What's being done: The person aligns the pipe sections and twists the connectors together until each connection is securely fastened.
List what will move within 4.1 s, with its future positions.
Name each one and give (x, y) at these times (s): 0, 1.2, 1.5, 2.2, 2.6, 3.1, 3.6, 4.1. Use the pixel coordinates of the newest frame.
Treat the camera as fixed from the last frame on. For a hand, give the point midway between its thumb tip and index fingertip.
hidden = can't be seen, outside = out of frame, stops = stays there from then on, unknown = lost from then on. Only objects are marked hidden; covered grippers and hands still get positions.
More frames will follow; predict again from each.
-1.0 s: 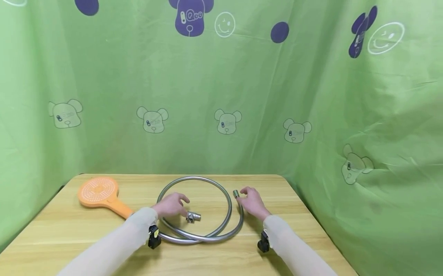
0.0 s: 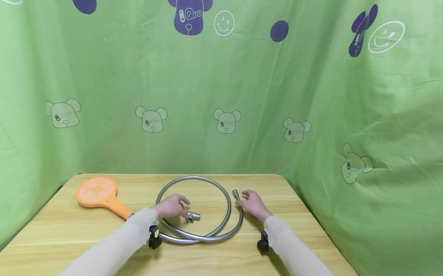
left hand: (200, 209) (203, 214) (205, 216) (204, 218) (204, 217) (204, 213) stops

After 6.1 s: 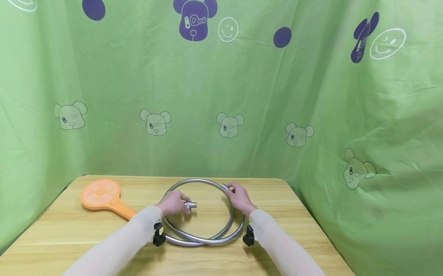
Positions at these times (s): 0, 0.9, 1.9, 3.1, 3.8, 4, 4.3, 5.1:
silver flexible shower hose with orange head: (207, 242) (205, 244) (203, 246) (203, 246) (202, 249) stops
small chrome valve connector: (190, 205) (187, 201) (190, 197) (193, 195) stops
left hand: (202, 208) (199, 203) (202, 199) (207, 198) stops
right hand: (236, 188) (227, 190) (220, 192) (215, 194) stops

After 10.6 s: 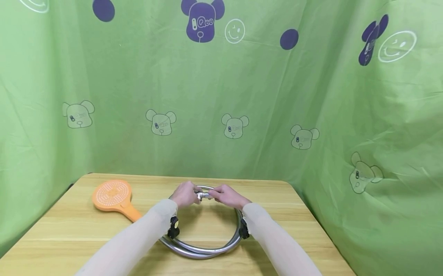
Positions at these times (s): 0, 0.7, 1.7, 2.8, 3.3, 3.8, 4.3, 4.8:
small chrome valve connector: (199, 195) (200, 195) (199, 195) (200, 196) (200, 193) (202, 188) (208, 183) (218, 181)
left hand: (213, 197) (213, 197) (213, 196) (213, 197) (214, 194) (215, 188) (217, 186) (212, 187)
right hand: (220, 194) (219, 194) (219, 196) (220, 195) (220, 195) (224, 193) (228, 189) (237, 188)

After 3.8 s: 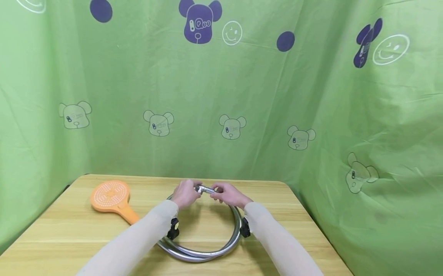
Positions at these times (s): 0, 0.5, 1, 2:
small chrome valve connector: (199, 189) (206, 184) (216, 182) (229, 188)
left hand: (212, 189) (214, 186) (210, 187) (201, 191)
right hand: (221, 194) (226, 190) (234, 189) (246, 196)

